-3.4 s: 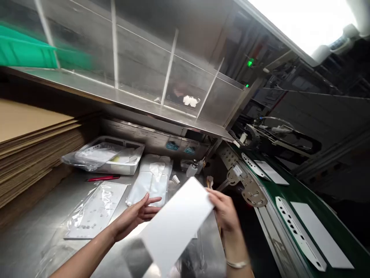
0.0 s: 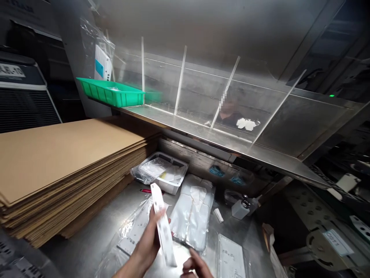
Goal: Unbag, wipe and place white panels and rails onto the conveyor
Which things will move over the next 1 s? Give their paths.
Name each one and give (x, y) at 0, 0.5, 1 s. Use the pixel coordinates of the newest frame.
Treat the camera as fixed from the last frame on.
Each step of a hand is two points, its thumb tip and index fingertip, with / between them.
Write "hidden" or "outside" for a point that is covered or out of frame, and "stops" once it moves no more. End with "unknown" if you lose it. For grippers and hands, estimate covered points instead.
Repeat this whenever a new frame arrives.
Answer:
white rectangular plastic panel: (163, 225) (156, 223) (161, 267)
left hand: (171, 223)/(166, 207) (150, 202)/(160, 210) (164, 253)/(168, 253)

